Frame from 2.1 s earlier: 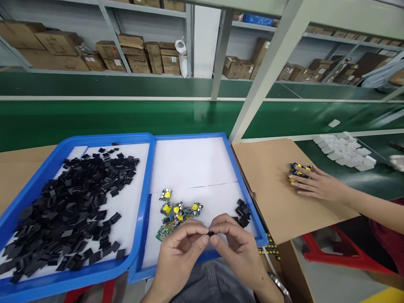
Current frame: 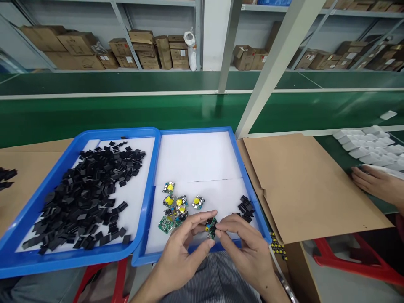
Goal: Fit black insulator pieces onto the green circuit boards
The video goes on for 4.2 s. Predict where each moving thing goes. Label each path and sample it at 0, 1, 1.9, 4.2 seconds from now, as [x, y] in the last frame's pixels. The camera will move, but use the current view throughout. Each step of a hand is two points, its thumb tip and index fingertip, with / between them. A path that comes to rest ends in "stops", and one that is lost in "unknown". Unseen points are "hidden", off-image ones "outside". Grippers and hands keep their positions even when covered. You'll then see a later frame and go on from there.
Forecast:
green circuit board with yellow transformer: [211, 227] [219, 240] [206, 232] [335, 169]
black insulator piece: [215, 225] [222, 235] [215, 231] hidden
left hand: [209, 239]/[211, 217] [219, 249]/[227, 222] [208, 241]/[208, 218] [181, 210]/[192, 206]
right hand: [221, 231]/[215, 231] [224, 236]/[223, 235] [220, 240]/[220, 222] [294, 183]/[292, 176]

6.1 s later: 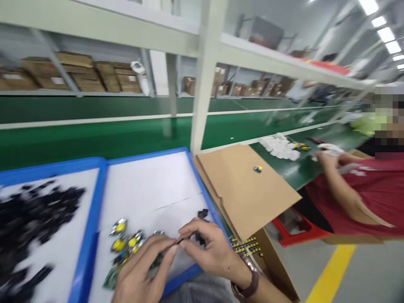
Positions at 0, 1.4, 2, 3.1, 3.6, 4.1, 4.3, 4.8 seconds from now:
green circuit board with yellow transformer: [158, 235] [157, 239] [159, 238] [163, 265] [166, 267] [167, 269] [169, 269] [173, 275]
black insulator piece: [179, 241] [197, 236] [189, 248] [169, 261] [170, 263] [170, 263] [173, 264] [178, 266]
left hand: [174, 255]/[176, 253] [148, 248]/[145, 234] [158, 246]/[159, 226] [162, 275]/[165, 246] [167, 276]/[169, 250] [169, 278]/[171, 254] [171, 278]/[174, 254] [169, 287]/[174, 258]
right hand: [182, 245]/[178, 236] [201, 239]/[198, 237] [194, 248]/[191, 249] [177, 262]/[169, 262] [176, 267]/[169, 267] [178, 267]/[170, 274] [178, 270]/[172, 279] [180, 266]/[180, 264]

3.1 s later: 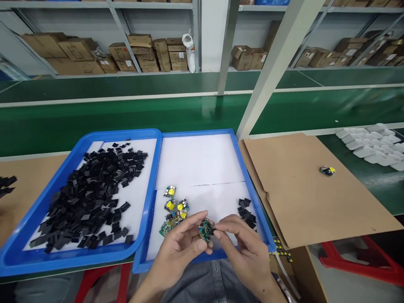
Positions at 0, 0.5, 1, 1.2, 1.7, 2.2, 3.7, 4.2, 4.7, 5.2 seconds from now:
green circuit board with yellow transformer: [206, 230] [209, 232] [209, 234] [211, 235] [215, 242] [209, 240] [322, 172] stops
black insulator piece: [213, 230] [213, 231] [213, 231] [215, 233] [220, 237] [213, 234] hidden hidden hidden hidden
left hand: [206, 239]/[208, 214] [209, 240]/[211, 219] [211, 242]/[214, 224] [212, 243]/[216, 225] [211, 250]/[219, 230] [209, 246]/[212, 225] unknown
right hand: [219, 233]/[214, 232] [218, 237]/[213, 235] [219, 238]/[213, 240] [219, 240]/[214, 245] [223, 238]/[222, 235] [219, 238]/[214, 232] [322, 165]/[322, 165] [343, 170]/[350, 167] [319, 183]/[327, 169] [272, 232]/[266, 208]

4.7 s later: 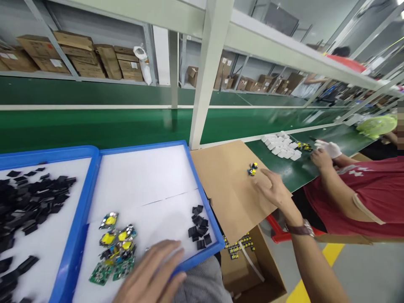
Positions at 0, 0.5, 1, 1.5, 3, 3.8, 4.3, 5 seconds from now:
green circuit board with yellow transformer: hidden [153, 259] [152, 257] hidden [163, 264] [162, 269] [159, 274] [158, 274]
black insulator piece: hidden hidden hidden [166, 254] [167, 261] [167, 265] [164, 266] [162, 269]
left hand: [179, 279]/[184, 253] [153, 267]/[160, 242] [153, 268]/[158, 242] [161, 258]/[160, 247] [163, 280]/[164, 250] [156, 284]/[160, 259] [158, 283]/[164, 261] [157, 288]/[161, 262]
right hand: [254, 182]/[257, 170] [223, 238]/[215, 216] [203, 211]/[195, 212] [170, 266]/[165, 252] [176, 269]/[162, 269] [170, 269]/[163, 273] [172, 270]/[167, 281] [169, 270]/[163, 278]

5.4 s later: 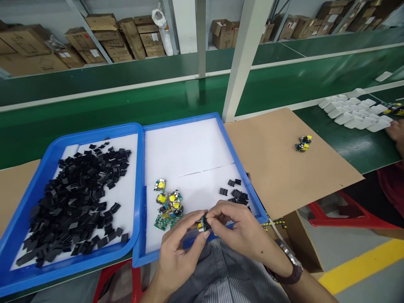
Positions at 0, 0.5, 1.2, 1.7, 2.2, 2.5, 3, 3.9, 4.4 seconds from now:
green circuit board with yellow transformer: [203, 224] [204, 226] [201, 221] [203, 222] [203, 222] [209, 225] [208, 226] [208, 234] [209, 239]
black insulator piece: [206, 221] [208, 223] [205, 219] [206, 221] [208, 220] [212, 221] [212, 223] [213, 229] [215, 231]
left hand: [203, 233]/[203, 215] [203, 234]/[204, 215] [199, 232]/[201, 213] [200, 233]/[204, 214] [202, 230]/[204, 214] [207, 232]/[210, 215] [207, 234]/[209, 217] [206, 242]/[216, 221] [207, 243]/[212, 228]
right hand: [211, 221]/[206, 224] [211, 222]/[209, 228] [207, 220]/[205, 221] [212, 221]/[207, 225] [210, 223]/[206, 220] [217, 226]/[217, 232] [217, 226]/[216, 231] [214, 227]/[213, 230] [217, 234]/[214, 230]

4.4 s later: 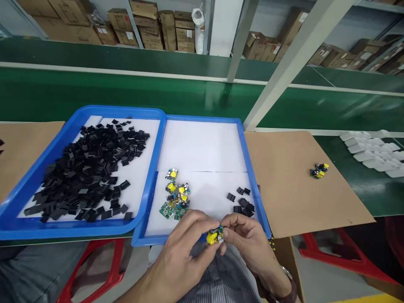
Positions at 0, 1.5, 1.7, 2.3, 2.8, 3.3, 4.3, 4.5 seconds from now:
green circuit board with yellow transformer: [215, 237] [213, 229] [212, 228] [214, 228] [221, 230] [221, 240] stops
black insulator piece: [221, 230] [217, 226] [217, 225] [218, 226] [227, 225] [228, 233] stops
left hand: [211, 240]/[222, 226] [211, 238]/[214, 222] [212, 236]/[217, 220] [210, 236]/[219, 222] [219, 235]/[231, 218] [220, 244]/[232, 226] [219, 238]/[231, 223] [218, 241]/[232, 223]
right hand: [223, 233]/[220, 229] [220, 231]/[219, 233] [221, 231]/[219, 233] [223, 228]/[221, 234] [229, 225]/[229, 225] [229, 231]/[227, 235] [229, 229]/[228, 228] [230, 232]/[229, 231]

